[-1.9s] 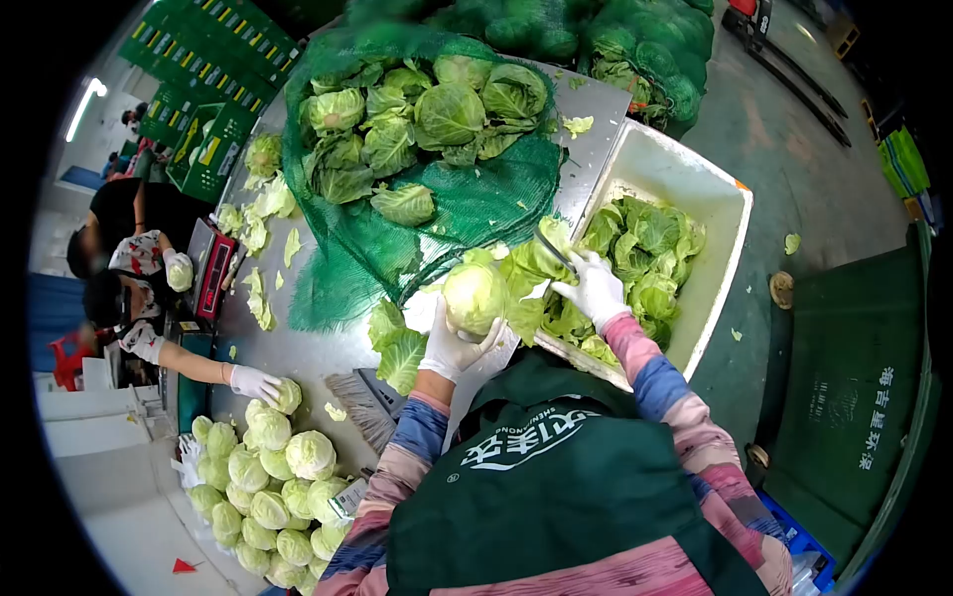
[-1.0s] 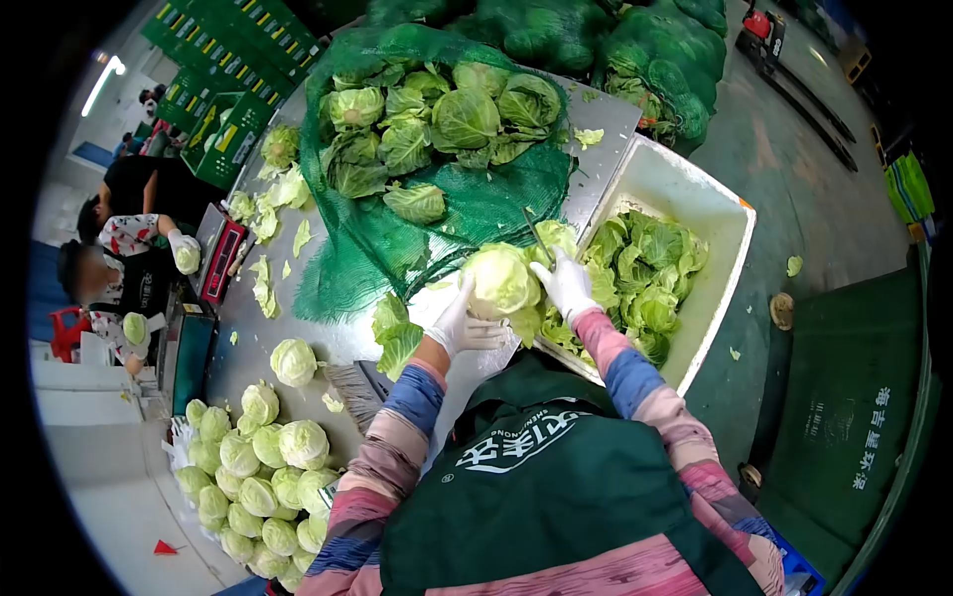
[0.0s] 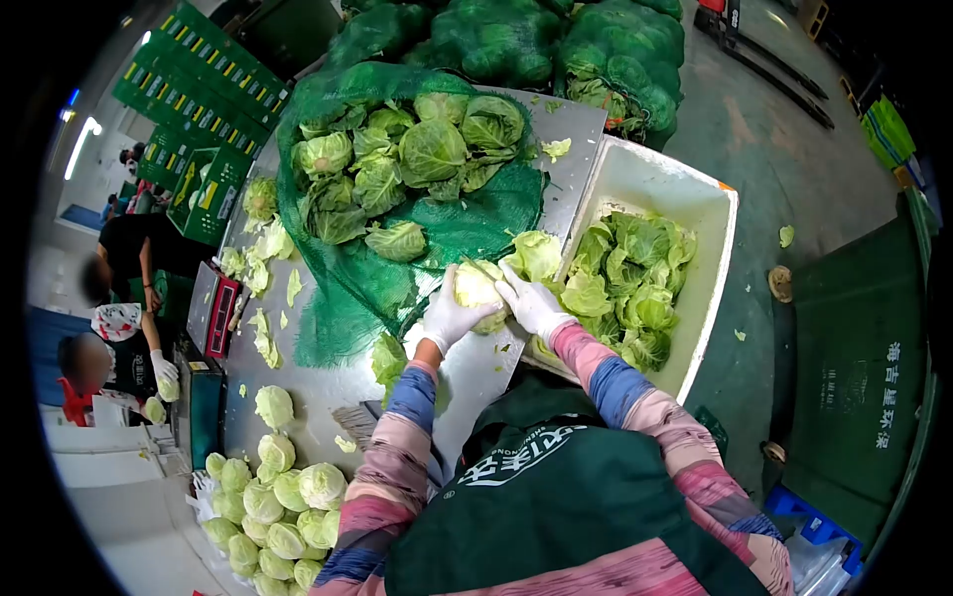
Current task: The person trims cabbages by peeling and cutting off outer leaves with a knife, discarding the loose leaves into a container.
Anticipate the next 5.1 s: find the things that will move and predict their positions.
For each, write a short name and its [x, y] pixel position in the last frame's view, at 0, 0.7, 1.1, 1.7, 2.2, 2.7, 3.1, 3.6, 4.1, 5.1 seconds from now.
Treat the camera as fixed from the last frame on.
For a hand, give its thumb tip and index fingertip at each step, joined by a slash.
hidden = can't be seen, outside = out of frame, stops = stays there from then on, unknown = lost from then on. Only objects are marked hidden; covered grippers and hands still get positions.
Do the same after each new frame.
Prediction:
knife: [488, 274] [487, 272] [486, 270] [489, 298] [481, 295] [515, 285] [540, 278] [532, 294] [524, 312] [516, 301]
pale green cabbage: [479, 292] [482, 321] [497, 317] [487, 304] [483, 307] [484, 338] [465, 359] [456, 360] [346, 356] [259, 284]
left hand: [496, 309]/[451, 265] [495, 344]/[454, 315] [511, 351]/[472, 297] [510, 329]/[463, 285] [508, 333]/[455, 296] [498, 369]/[454, 324] [475, 397]/[436, 345] [418, 365]/[446, 348] [325, 368]/[341, 347] [344, 179]/[297, 179]
right hand: [498, 288]/[506, 261] [499, 311]/[516, 285] [489, 306]/[503, 276] [507, 322]/[520, 287] [499, 314]/[504, 284] [535, 292]/[560, 250] [537, 307]/[549, 297] [530, 299]/[535, 289] [532, 336]/[536, 325] [523, 319]/[533, 326]

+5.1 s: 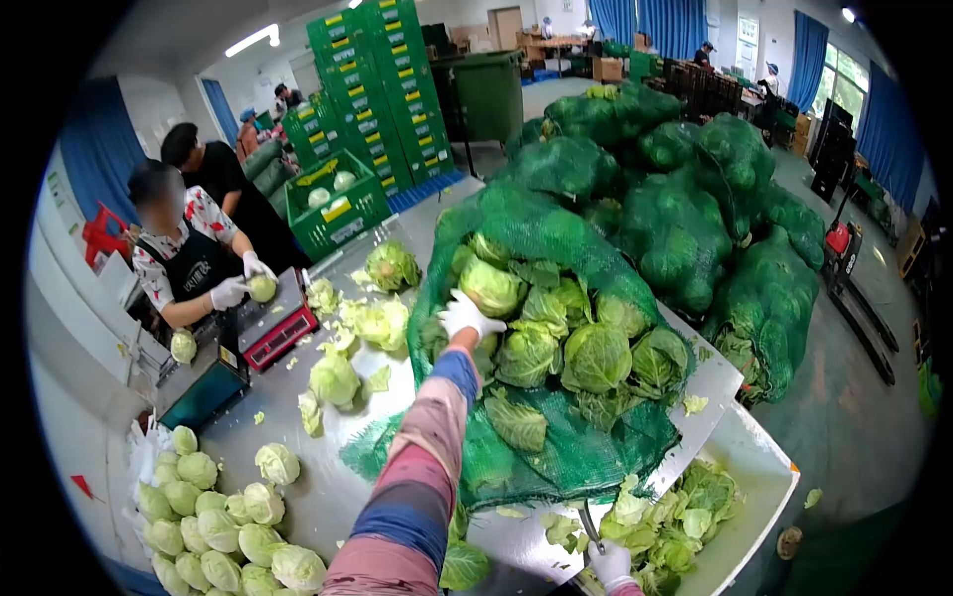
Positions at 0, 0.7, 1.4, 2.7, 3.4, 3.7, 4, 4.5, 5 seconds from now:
knife: [591, 526] [615, 513] [671, 498] hidden hidden hidden hidden hidden [578, 548]
light green leafy cabbage: [490, 286] [532, 450] [583, 569] [598, 586] [595, 575] [597, 571] [604, 576] [571, 572] [580, 578]
left hand: [501, 330]/[451, 292] [539, 476]/[499, 429] [584, 581]/[567, 529] [596, 594]/[581, 552] [585, 581]/[565, 539] [595, 582]/[564, 552] [599, 588]/[563, 565] [550, 584]/[527, 548] [565, 580]/[554, 538]
right hand: [590, 544]/[593, 552] [589, 525]/[613, 499] [647, 525]/[654, 520] [612, 561]/[614, 556] [618, 561]/[631, 540] [608, 570]/[626, 550] [630, 555]/[634, 551] [654, 550]/[661, 547] [597, 572]/[604, 546]

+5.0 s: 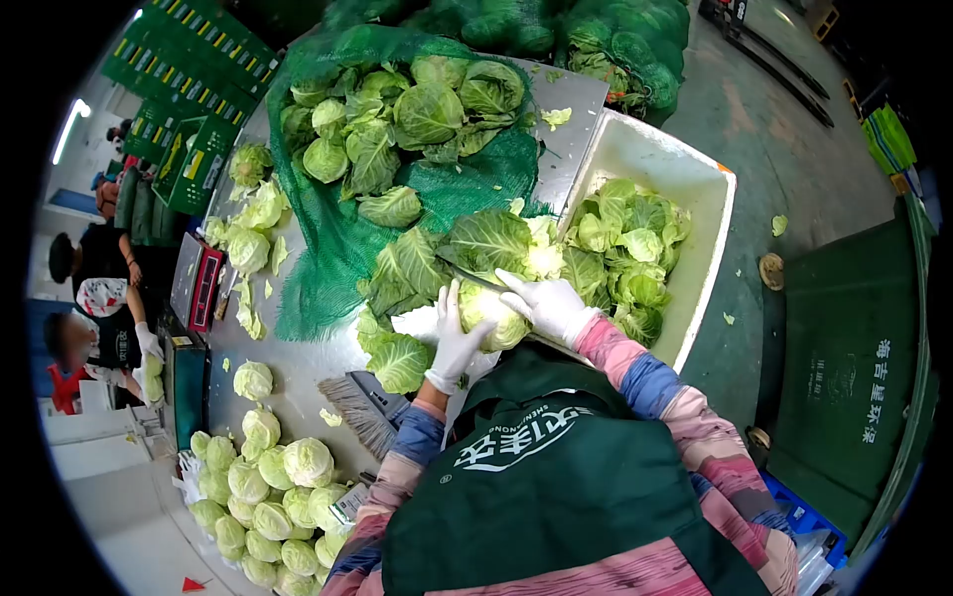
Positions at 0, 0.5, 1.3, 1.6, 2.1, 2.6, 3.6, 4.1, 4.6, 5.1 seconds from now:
knife: [474, 277] [475, 277] [477, 277] [476, 280] [474, 285] [471, 291] [475, 252] [471, 263] [485, 258] [499, 263]
light green leafy cabbage: [493, 310] [482, 311] [484, 303] [485, 305] [478, 312] [481, 291] [492, 300] [489, 302] [497, 310] [495, 323]
left hand: [493, 326]/[456, 284] [471, 324]/[426, 299] [474, 301]/[452, 283] [477, 310]/[452, 286] [465, 319]/[440, 291] [504, 319]/[452, 273] [488, 338]/[455, 273] [479, 342]/[456, 278] [484, 352]/[469, 288] [477, 363]/[469, 307]
right hand: [508, 297]/[504, 268] [538, 263]/[547, 261] [500, 297]/[508, 264] [505, 268]/[518, 262] [549, 240]/[563, 215] [498, 297]/[486, 257] [492, 273]/[503, 255] [480, 298]/[490, 259] [505, 266]/[524, 245] [516, 279]/[531, 266]

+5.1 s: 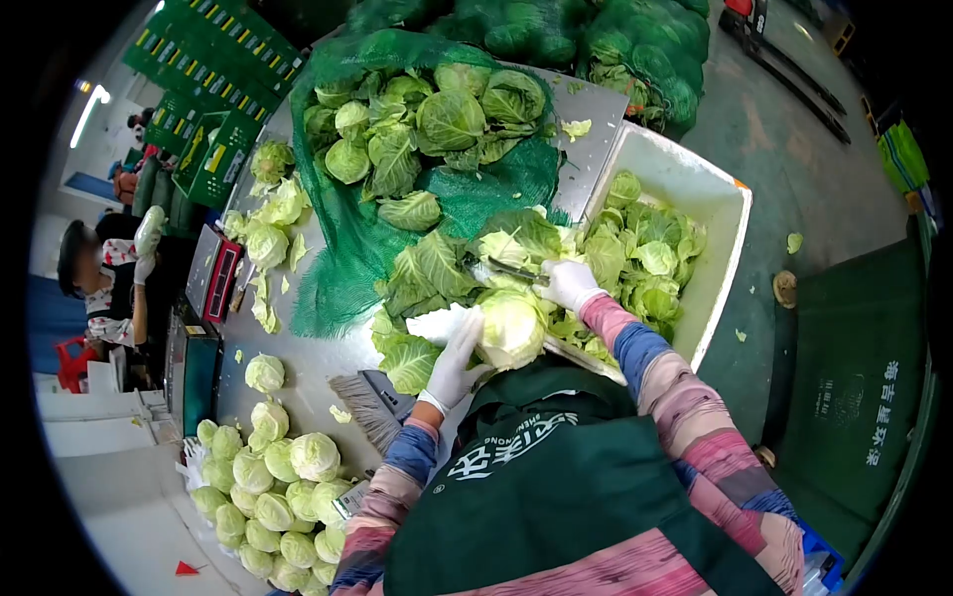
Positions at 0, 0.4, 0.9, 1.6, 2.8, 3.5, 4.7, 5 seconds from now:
knife: [515, 271] [518, 275] [515, 256] [621, 252] [491, 256] hidden hidden hidden
light green leafy cabbage: [508, 329] [488, 313] [483, 299] [456, 299] [495, 253] [496, 283] [225, 334] [225, 334]
left hand: [489, 368]/[483, 313] [478, 352]/[450, 303] [462, 332]/[456, 308] [419, 293]/[460, 290] [513, 282]/[458, 236] [504, 321]/[458, 264] [291, 268]/[296, 267] [373, 142]/[365, 154]
right hand: [531, 288]/[546, 275] [509, 292]/[523, 271] [518, 279]/[529, 269] [619, 276]/[630, 261] [508, 276]/[526, 233] [597, 232]/[619, 212] [550, 311]/[555, 279] [642, 291]/[651, 273]

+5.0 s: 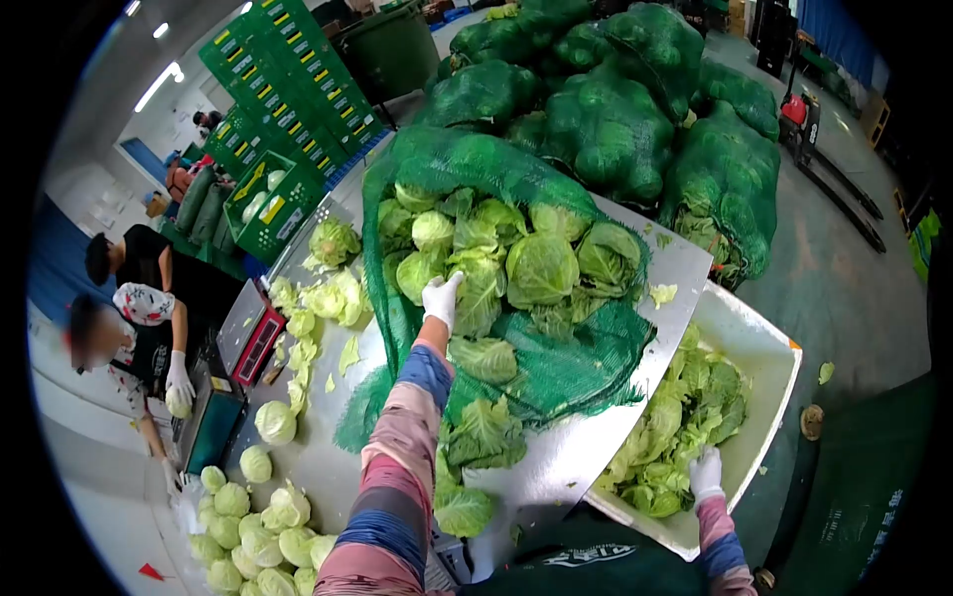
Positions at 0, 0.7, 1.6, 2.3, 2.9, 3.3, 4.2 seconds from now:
knife: hidden [611, 437] [603, 450] [598, 462] [578, 461] [567, 460] [582, 457]
cabbage with dark outer leaves: [474, 291] [493, 333] [579, 451] [544, 477] [566, 477] [566, 473] [576, 462]
left hand: [456, 272]/[442, 278] [499, 326]/[467, 322] [593, 476]/[551, 432] [545, 481]/[510, 465] [567, 483]/[545, 459] [572, 476]/[553, 454] [594, 485]/[555, 440]
right hand: [690, 462]/[701, 444] [622, 451]/[631, 432] [606, 475]/[614, 467] [600, 481]/[610, 446] [621, 458]/[629, 438] [584, 477]/[591, 447] [599, 478]/[604, 447]

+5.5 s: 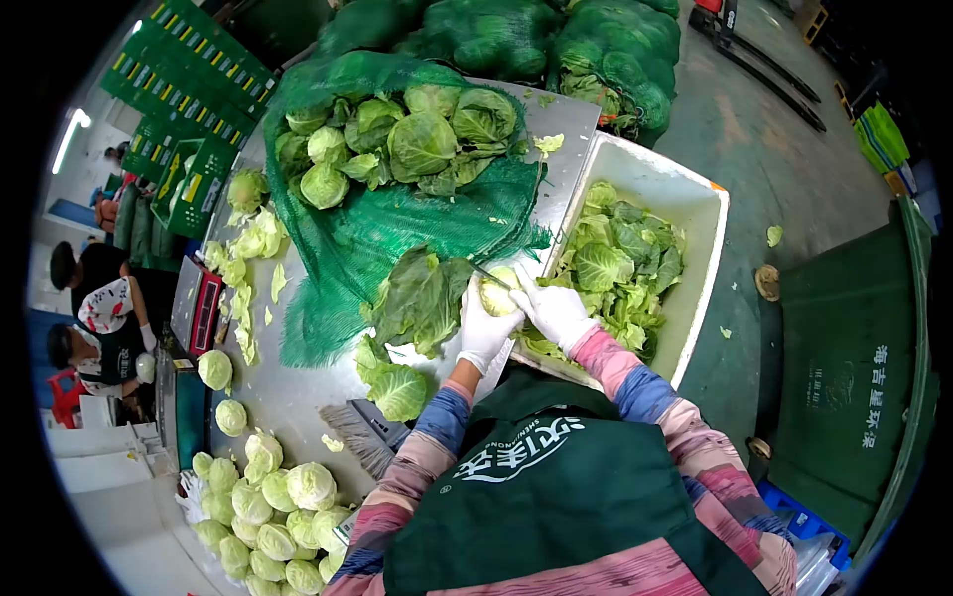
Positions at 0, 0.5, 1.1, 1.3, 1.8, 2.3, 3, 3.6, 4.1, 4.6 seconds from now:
knife: [493, 277] [505, 281] [518, 286] [528, 279] [503, 284] [502, 291] [509, 306] hidden hidden [516, 305]
cabbage with dark outer leaves: [500, 291] [500, 313] [498, 332] [494, 333] [483, 339] [454, 320] [230, 395] stops
large round green cabbage: [421, 145] [421, 145] [421, 145] [421, 145] [421, 145] [421, 145] [421, 145] [423, 142] [431, 178] [475, 322]
left hand: [521, 310]/[475, 273] [508, 342]/[469, 288] [509, 358]/[470, 306] [505, 360]/[470, 309] [488, 348]/[462, 317] [416, 325]/[466, 309] [274, 381]/[303, 367] [422, 119]/[386, 134] [411, 180]/[399, 179] [485, 345]/[435, 310]
right hand: [515, 298]/[519, 267] [568, 269]/[574, 262] [531, 306]/[536, 301] [526, 310]/[537, 293] [505, 310]/[516, 311] [510, 296]/[520, 274] [517, 330]/[522, 322] [593, 290]/[594, 295] [555, 274]/[561, 269] [516, 316]/[517, 304]

